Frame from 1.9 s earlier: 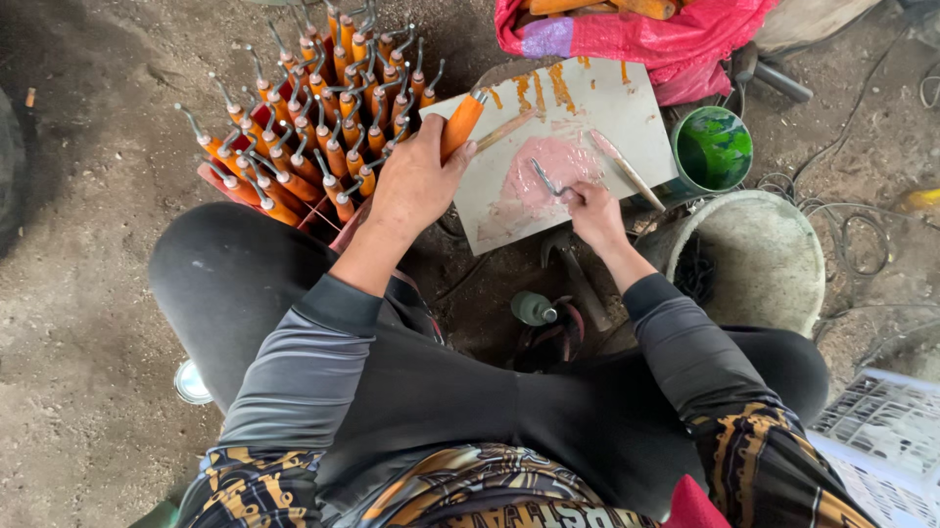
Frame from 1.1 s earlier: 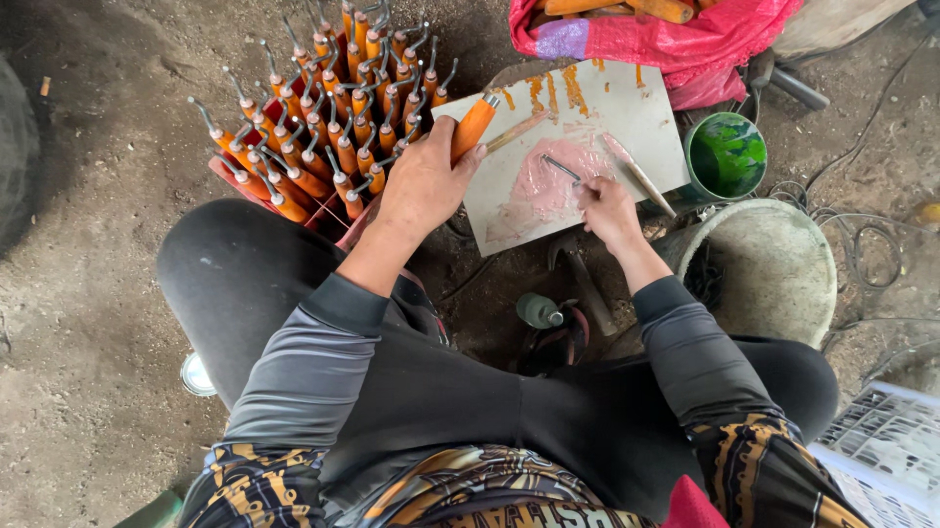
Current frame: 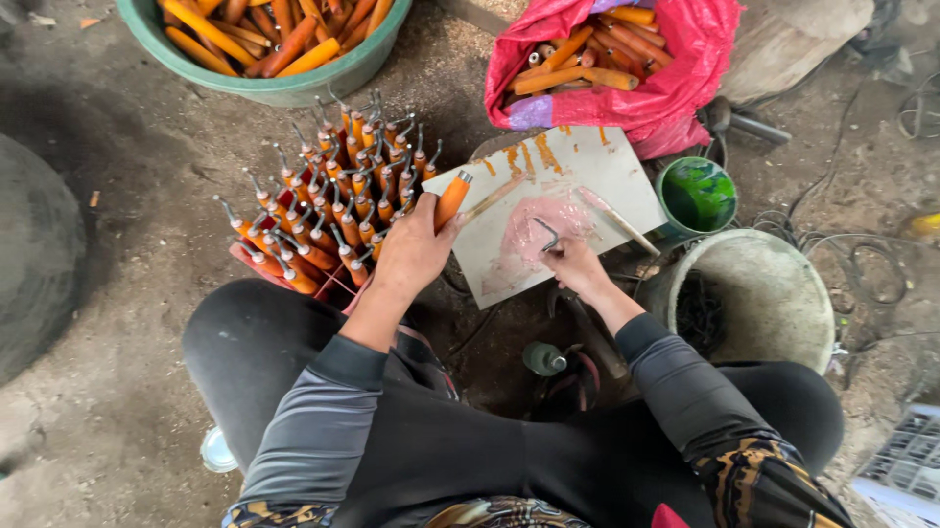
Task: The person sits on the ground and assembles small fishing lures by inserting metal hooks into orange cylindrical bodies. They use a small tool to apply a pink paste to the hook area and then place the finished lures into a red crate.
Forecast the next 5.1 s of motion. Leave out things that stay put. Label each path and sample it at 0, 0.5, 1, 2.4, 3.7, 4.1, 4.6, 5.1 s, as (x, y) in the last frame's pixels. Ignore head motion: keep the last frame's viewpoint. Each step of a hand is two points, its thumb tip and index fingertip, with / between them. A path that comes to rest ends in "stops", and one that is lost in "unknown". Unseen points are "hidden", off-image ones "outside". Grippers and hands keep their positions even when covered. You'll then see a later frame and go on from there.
orange wooden handle: (448, 204) (450, 209) (452, 212) (453, 216) (478, 242) (483, 273) (501, 277) (511, 292)
bent metal hook: (551, 235) (543, 235) (559, 235) (544, 237) (555, 237) (561, 260) (547, 274) (554, 288)
left hand: (463, 217)/(435, 209) (464, 223)/(437, 212) (468, 225)/(439, 211) (467, 231)/(441, 222) (494, 260)/(486, 223) (493, 292)/(496, 263) (506, 293)/(509, 273) (513, 289)/(511, 285)
right hand: (542, 256)/(548, 259) (567, 236)/(560, 249) (555, 254)/(558, 263) (551, 249)/(553, 265) (565, 268)/(573, 288) (576, 295)/(587, 286) (544, 300)/(555, 290) (556, 302)/(574, 299)

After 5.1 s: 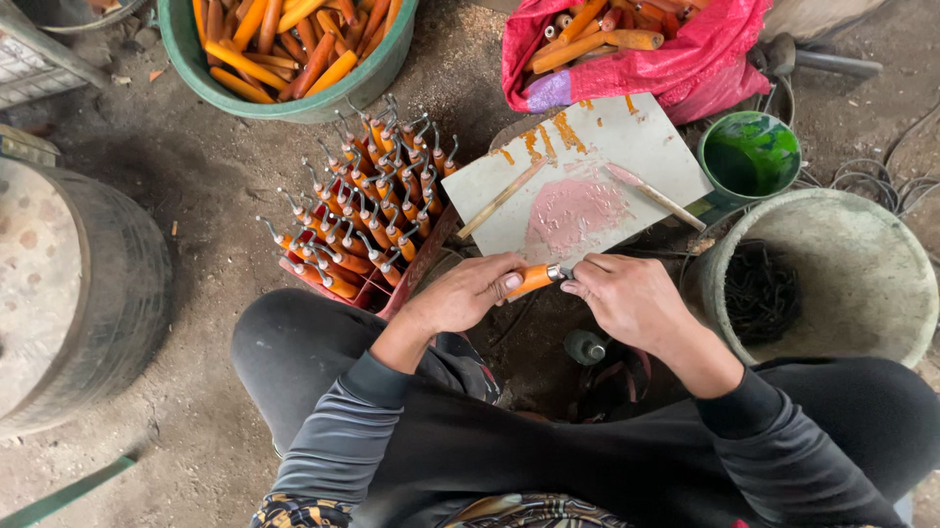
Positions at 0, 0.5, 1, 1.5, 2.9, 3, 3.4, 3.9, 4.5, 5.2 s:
orange wooden handle: (521, 282) (509, 300) (506, 292) (470, 274) (491, 227) (502, 229) (517, 235) (507, 237) (517, 273) (512, 289)
bent metal hook: (566, 274) (561, 286) (556, 282) (607, 238) (566, 216) (568, 215) (562, 227) (584, 232) (577, 264) (564, 284)
left hand: (520, 279)/(524, 274) (515, 285)/(528, 292) (512, 287)/(523, 282) (475, 264)/(476, 274) (504, 238)/(492, 212) (513, 244)/(501, 216) (530, 253)/(525, 223) (520, 254)/(515, 218) (518, 289)/(531, 262) (530, 309)/(523, 274)
right hand: (567, 289)/(588, 284) (564, 302)/(582, 296) (562, 297)/(581, 291) (608, 249)/(613, 253) (589, 236)/(591, 259) (588, 233)/(588, 262) (574, 249)/(564, 274) (591, 259)/(598, 287) (588, 290)/(605, 286) (558, 302)/(577, 296)

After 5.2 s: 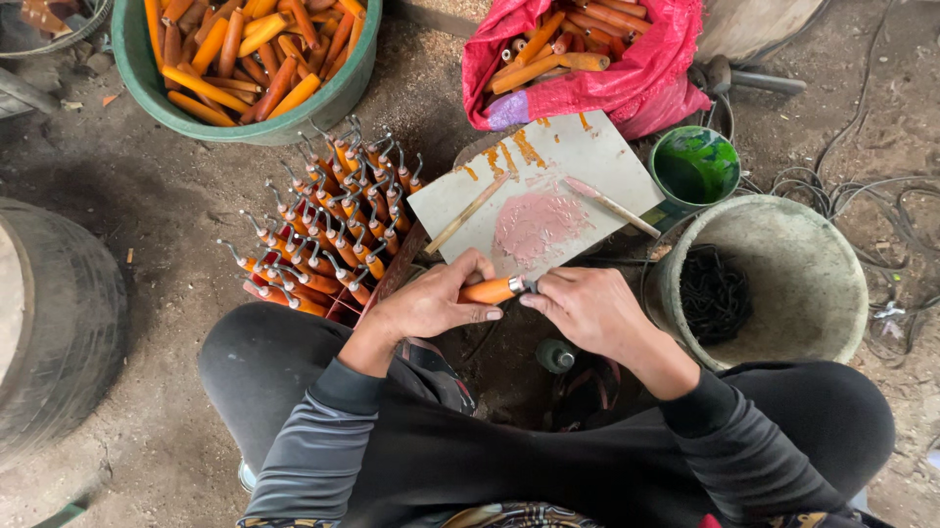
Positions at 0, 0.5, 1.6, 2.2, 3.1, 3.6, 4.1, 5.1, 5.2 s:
orange wooden handle: (482, 293) (480, 302) (466, 316) (472, 316) (470, 318) (461, 322) (466, 312) (466, 267) (466, 265)
bent metal hook: (532, 286) (537, 286) (532, 296) (534, 298) (523, 305) (535, 304) (555, 293) (530, 259) (529, 261)
left hand: (500, 312)/(492, 279) (486, 294)/(498, 289) (490, 311)/(504, 303) (488, 294)/(503, 310) (486, 295)/(501, 301) (487, 308)/(507, 317) (481, 309)/(499, 310) (482, 288)/(492, 256) (483, 287)/(491, 254)
right hand: (527, 303)/(545, 297) (543, 305)/(572, 300) (537, 320)/(566, 311) (540, 315)/(571, 308) (523, 318)/(549, 314) (548, 323)/(578, 312) (575, 316)/(610, 307) (548, 283)/(548, 315) (545, 284)/(547, 315)

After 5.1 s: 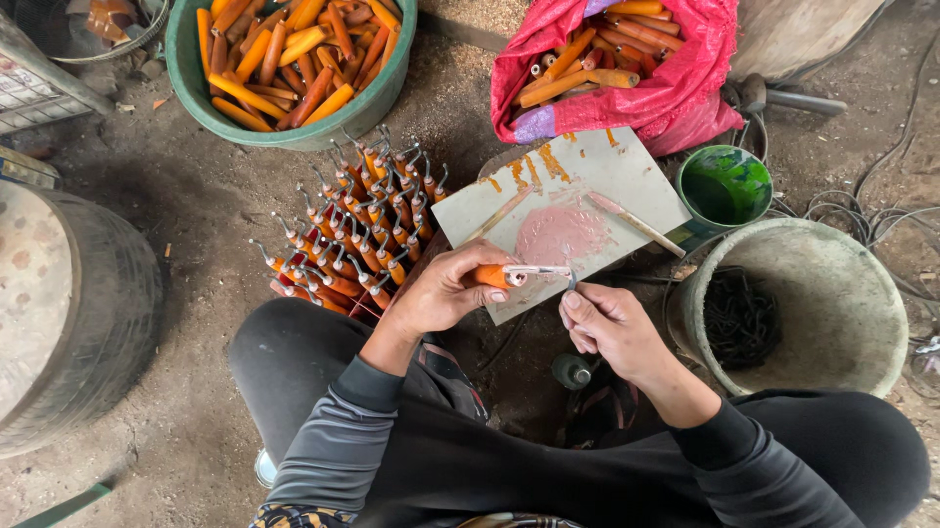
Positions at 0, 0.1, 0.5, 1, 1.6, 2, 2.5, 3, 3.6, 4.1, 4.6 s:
orange wooden handle: (489, 276) (489, 274) (486, 263) (502, 269) (497, 265) (490, 261) (483, 268) (497, 286) (507, 294) (506, 291) (529, 251)
bent metal hook: (554, 271) (553, 273) (554, 272) (556, 256) (557, 264) (562, 263) (575, 265) (567, 282) (556, 296) (544, 295) (527, 154)
left hand: (504, 297)/(515, 266) (506, 297)/(515, 264) (504, 283)/(507, 248) (520, 290)/(525, 258) (515, 283)/(515, 253) (511, 281)/(507, 245) (500, 289)/(503, 248) (505, 304)/(518, 268) (520, 316)/(530, 278) (522, 308)/(531, 272) (549, 223)/(512, 204)
right hand: (571, 296)/(570, 328) (567, 297)/(569, 328) (576, 296)/(580, 329) (570, 288)/(560, 314) (564, 294)/(557, 317) (577, 290)/(575, 319) (583, 293)/(602, 303) (575, 310)/(604, 311) (555, 320)/(579, 318) (550, 309)/(571, 306) (537, 255)/(529, 231)

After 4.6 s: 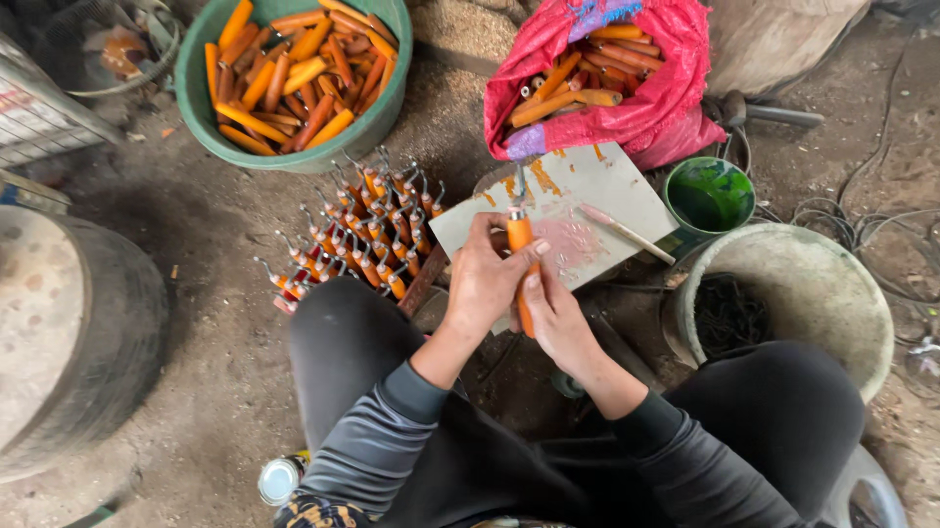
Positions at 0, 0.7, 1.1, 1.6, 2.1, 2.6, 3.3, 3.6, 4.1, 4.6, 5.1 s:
orange wooden handle: (523, 273) (527, 293) (527, 303) (534, 301) (539, 294) (552, 273) (552, 274) (546, 276) (528, 267) (498, 283) (493, 272)
bent metal hook: (519, 185) (505, 199) (506, 205) (520, 217) (523, 201) (541, 170) (539, 171) (530, 178) (524, 233) (496, 231) (490, 239)
left hand: (541, 246)/(506, 230) (549, 254)/(520, 220) (553, 257)/(521, 223) (563, 257)/(531, 228) (565, 245)/(541, 213) (514, 227)/(466, 180) (532, 234)/(498, 189) (559, 252)/(515, 187) (559, 268)/(533, 204) (530, 273)/(510, 237) (517, 258)/(498, 230)
right hand: (531, 276)/(524, 255) (547, 281)/(515, 276) (559, 291)/(512, 290) (561, 282)/(521, 310) (568, 270)/(530, 301) (595, 251)/(532, 271) (598, 251)/(531, 261) (589, 258)/(530, 273) (611, 264)/(559, 248) (708, 186)/(709, 186) (684, 199)/(697, 199)

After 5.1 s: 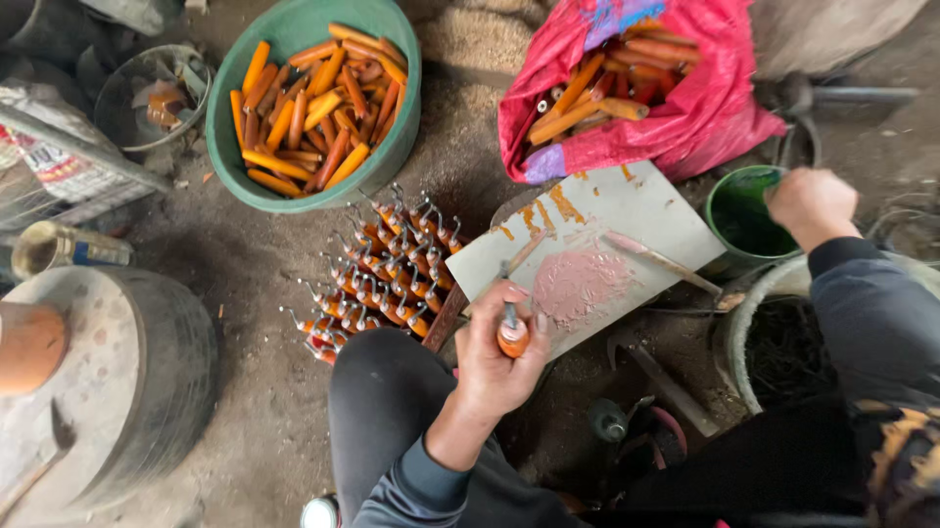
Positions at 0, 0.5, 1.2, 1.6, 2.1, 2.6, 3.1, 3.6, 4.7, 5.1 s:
orange wooden handle: (511, 342) (531, 363) (533, 372) (534, 364) (549, 375) (524, 350) (513, 329) (511, 336) (492, 361) (505, 361)
bent metal hook: (508, 301) (532, 334) (535, 339) (537, 331) (563, 338) (527, 300) (509, 268) (507, 276) (484, 311) (493, 312)
left hand: (542, 321)/(516, 293) (559, 347)/(535, 315) (566, 359)/(533, 322) (568, 357)/(538, 309) (583, 380)/(563, 311) (550, 347)/(528, 297) (535, 324)/(513, 278) (535, 330)/(511, 283) (517, 351)/(492, 314) (531, 353)/(501, 314)
right hand: (770, 197)/(788, 195) (636, 303)/(636, 283) (541, 403)/(548, 368) (538, 402)/(545, 370) (558, 391)/(556, 378) (671, 286)/(641, 278) (649, 316)/(641, 295) (636, 318)/(651, 303) (796, 229)/(799, 227) (756, 197)/(763, 214)

